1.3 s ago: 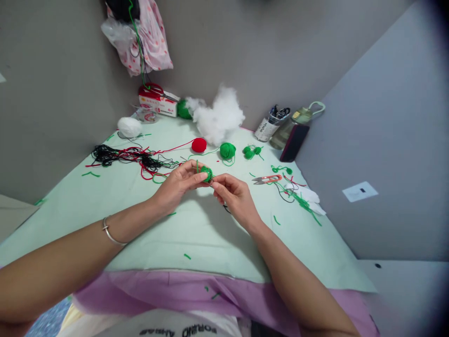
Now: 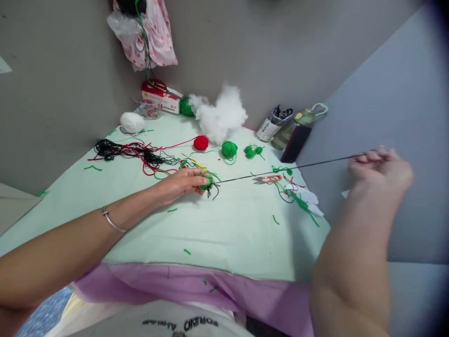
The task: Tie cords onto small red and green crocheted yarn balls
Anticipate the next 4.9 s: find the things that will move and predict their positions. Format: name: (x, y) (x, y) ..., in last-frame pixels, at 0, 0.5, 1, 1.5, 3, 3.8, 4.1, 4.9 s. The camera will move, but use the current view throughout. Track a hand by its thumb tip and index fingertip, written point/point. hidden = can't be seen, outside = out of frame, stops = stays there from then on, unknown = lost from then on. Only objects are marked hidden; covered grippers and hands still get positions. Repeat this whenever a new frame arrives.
small green crocheted ball: (206, 182) (204, 181) (208, 187) (210, 179) (211, 181) (212, 184) (210, 182) (169, 145)
black yarn cord with needle: (227, 196) (228, 197) (255, 174) (233, 185) (225, 193) (218, 195) (215, 196) (225, 192)
left hand: (212, 181)/(212, 181) (211, 178)/(211, 180) (212, 184)/(213, 187) (210, 178)/(218, 175) (212, 185)/(214, 177) (216, 187)/(215, 181) (217, 189)/(212, 186) (180, 152)/(173, 147)

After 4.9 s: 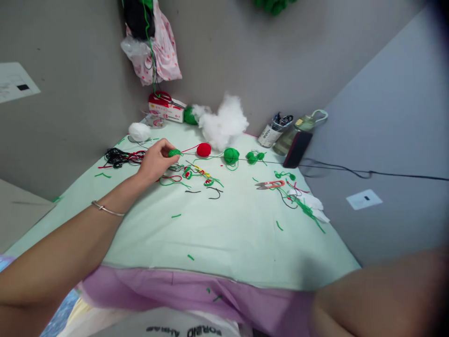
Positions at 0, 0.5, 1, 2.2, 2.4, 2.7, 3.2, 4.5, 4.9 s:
small green crocheted ball: (174, 154) (209, 175) (212, 180) (208, 182) (209, 184) (213, 183) (214, 185) stops
black yarn cord with needle: (227, 198) (234, 196) (250, 199) (263, 207) (263, 206) (262, 207) (261, 207) (257, 234) (257, 235)
left hand: (184, 160)/(177, 155) (211, 177)/(210, 169) (214, 182)/(214, 177) (215, 187)/(212, 180) (215, 189)/(212, 182) (217, 192)/(217, 180) (215, 192)/(213, 184) (214, 192)/(215, 181) (212, 193)/(216, 183)

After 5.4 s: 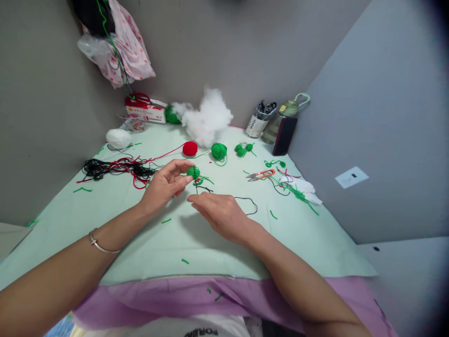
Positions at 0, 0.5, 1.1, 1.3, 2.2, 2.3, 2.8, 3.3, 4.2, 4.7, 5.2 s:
small green crocheted ball: (194, 172) (194, 172) (199, 182) (199, 184) (201, 188) (201, 188) (204, 191) (203, 191) (200, 194) (171, 169) (185, 168)
black yarn cord with needle: (245, 199) (214, 213) (213, 209) (212, 209) (213, 211) (213, 211) (214, 211) (210, 212) (208, 213) (216, 221) (232, 236)
left hand: (193, 178)/(193, 168) (194, 179)/(192, 168) (197, 190)/(199, 177) (197, 191)/(201, 179) (198, 192)/(205, 184) (198, 193)/(205, 185) (203, 198)/(207, 186) (202, 197)/(206, 185) (201, 199)/(204, 195) (175, 173)/(175, 167) (186, 178)/(185, 160)
right hand: (198, 204)/(190, 206) (217, 185)/(205, 180) (222, 180)/(217, 183) (221, 182)/(213, 183) (219, 185)/(213, 190) (218, 186)/(212, 189) (216, 186)/(212, 186) (212, 187)/(206, 185) (208, 192)/(202, 193) unknown

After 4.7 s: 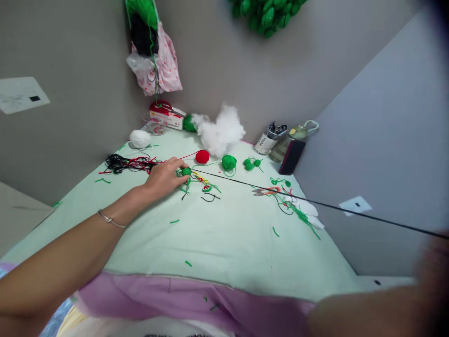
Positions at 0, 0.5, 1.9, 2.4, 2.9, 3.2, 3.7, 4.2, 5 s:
small green crocheted ball: (184, 173) (200, 174) (207, 179) (208, 182) (208, 182) stops
black yarn cord with needle: (227, 226) (246, 240) (216, 212) (215, 213) (215, 213) (213, 213) (213, 212) (210, 213) (209, 213)
left hand: (188, 177)/(189, 171) (200, 183)/(201, 167) (208, 183)/(207, 176) (209, 184)/(208, 178) (209, 186)/(207, 176) (210, 193)/(208, 180) (206, 192)/(207, 178) (210, 193)/(213, 184) (208, 192)/(208, 182)

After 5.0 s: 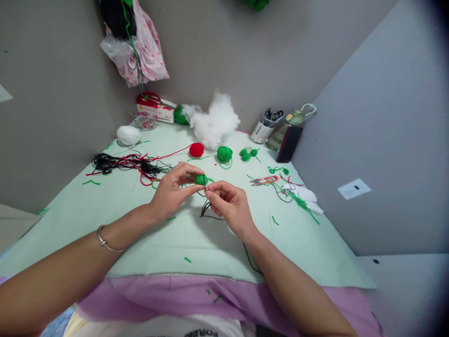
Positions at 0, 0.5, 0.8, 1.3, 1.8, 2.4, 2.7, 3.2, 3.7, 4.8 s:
black yarn cord with needle: (205, 209) (205, 204) (204, 205) (205, 207) (207, 207) (210, 208) (206, 207) (203, 206) (201, 207) (219, 214)
left hand: (204, 187)/(203, 176) (201, 178)/(200, 169) (203, 180)/(198, 173) (204, 182)/(195, 175) (204, 183)/(193, 175) (206, 186)/(199, 175) (208, 184)/(200, 177) (207, 183)/(199, 178) (208, 186)/(199, 179) (207, 194)/(208, 186)

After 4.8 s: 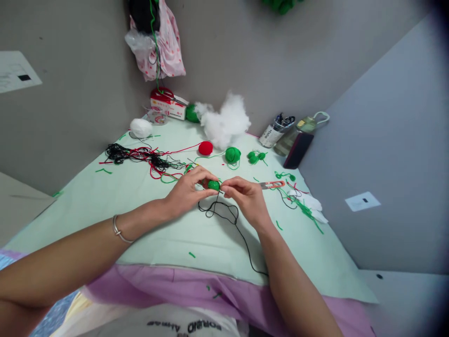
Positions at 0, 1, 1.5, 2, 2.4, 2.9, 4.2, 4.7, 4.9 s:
small green crocheted ball: (213, 185) (211, 184) (211, 189) (211, 180) (212, 180) (210, 182) (170, 140) (180, 144) (207, 165)
black yarn cord with needle: (228, 213) (244, 201) (253, 195) (248, 191) (217, 195) (214, 190) (244, 192) (281, 195) (248, 196)
left hand: (217, 192)/(218, 184) (214, 191)/(219, 184) (213, 196)/(218, 190) (213, 187)/(218, 180) (215, 187)/(217, 176) (213, 189)/(212, 180) (175, 142)/(171, 137) (183, 144)/(180, 136) (208, 166)/(212, 159)

